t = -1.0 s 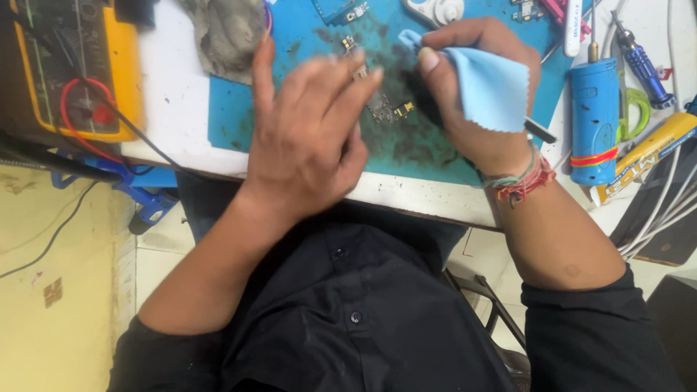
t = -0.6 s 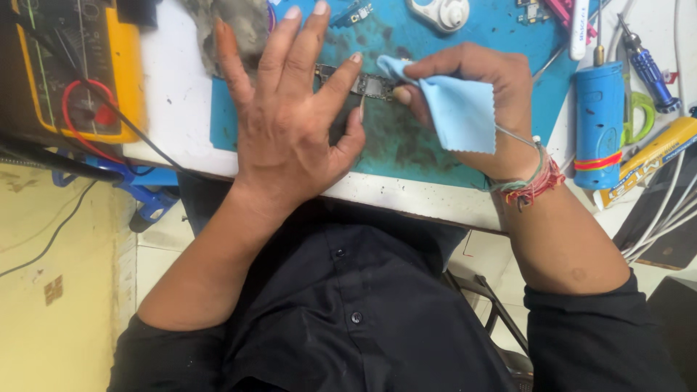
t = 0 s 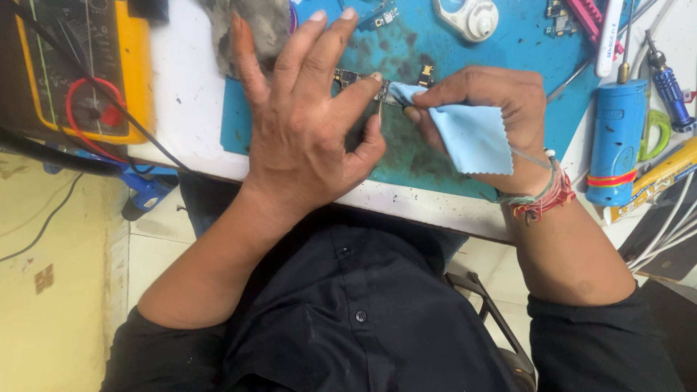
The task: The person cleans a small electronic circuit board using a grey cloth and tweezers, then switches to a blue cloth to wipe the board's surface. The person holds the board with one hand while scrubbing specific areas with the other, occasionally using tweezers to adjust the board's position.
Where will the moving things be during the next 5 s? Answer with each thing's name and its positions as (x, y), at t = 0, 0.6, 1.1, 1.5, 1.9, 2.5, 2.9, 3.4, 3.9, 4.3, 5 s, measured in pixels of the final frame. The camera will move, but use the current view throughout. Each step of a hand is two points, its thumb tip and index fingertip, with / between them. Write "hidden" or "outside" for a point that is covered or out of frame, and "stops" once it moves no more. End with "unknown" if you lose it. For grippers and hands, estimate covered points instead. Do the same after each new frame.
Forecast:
light blue cloth: (468, 133) (469, 128) (467, 135) (465, 135) (473, 130) (479, 125) (478, 126) (490, 120) (509, 112) (484, 125) (443, 140)
metal tweezers: (521, 155) (521, 149) (518, 149) (518, 152) (528, 147) (536, 140) (533, 140) (550, 137) (577, 136) (536, 154) (479, 170)
right hand: (412, 119)/(421, 108) (413, 114)/(422, 102) (414, 119)/(424, 109) (415, 117)/(422, 105) (415, 117)/(423, 104) (419, 118)/(424, 107) (421, 115)/(429, 110) (426, 113)/(433, 107) (438, 103)/(456, 103) (429, 102)/(446, 100) (403, 120)/(413, 103)

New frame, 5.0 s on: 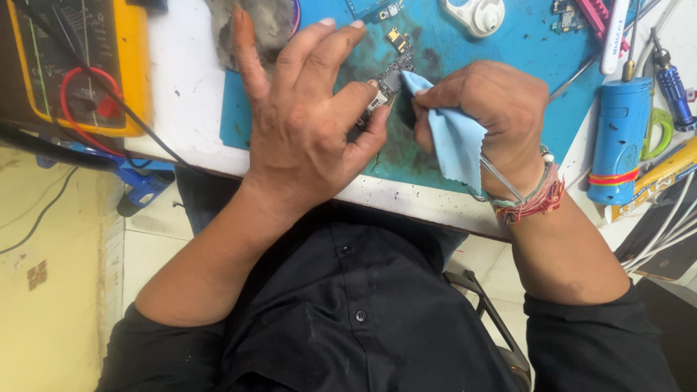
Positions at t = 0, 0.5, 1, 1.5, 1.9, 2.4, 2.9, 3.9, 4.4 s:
light blue cloth: (454, 137) (457, 133) (448, 137) (446, 137) (449, 136) (456, 132) (459, 130) (473, 126) (560, 63)
metal tweezers: (490, 168) (499, 162) (490, 161) (489, 161) (493, 159) (502, 153) (506, 150) (528, 148) (558, 85)
right hand: (413, 115)/(424, 98) (419, 110)/(427, 95) (419, 113)/(418, 94) (414, 114)/(415, 94) (417, 110)/(414, 92) (413, 110)/(417, 95) (410, 108)/(417, 95) (414, 105)/(421, 93) (503, 62)/(502, 47)

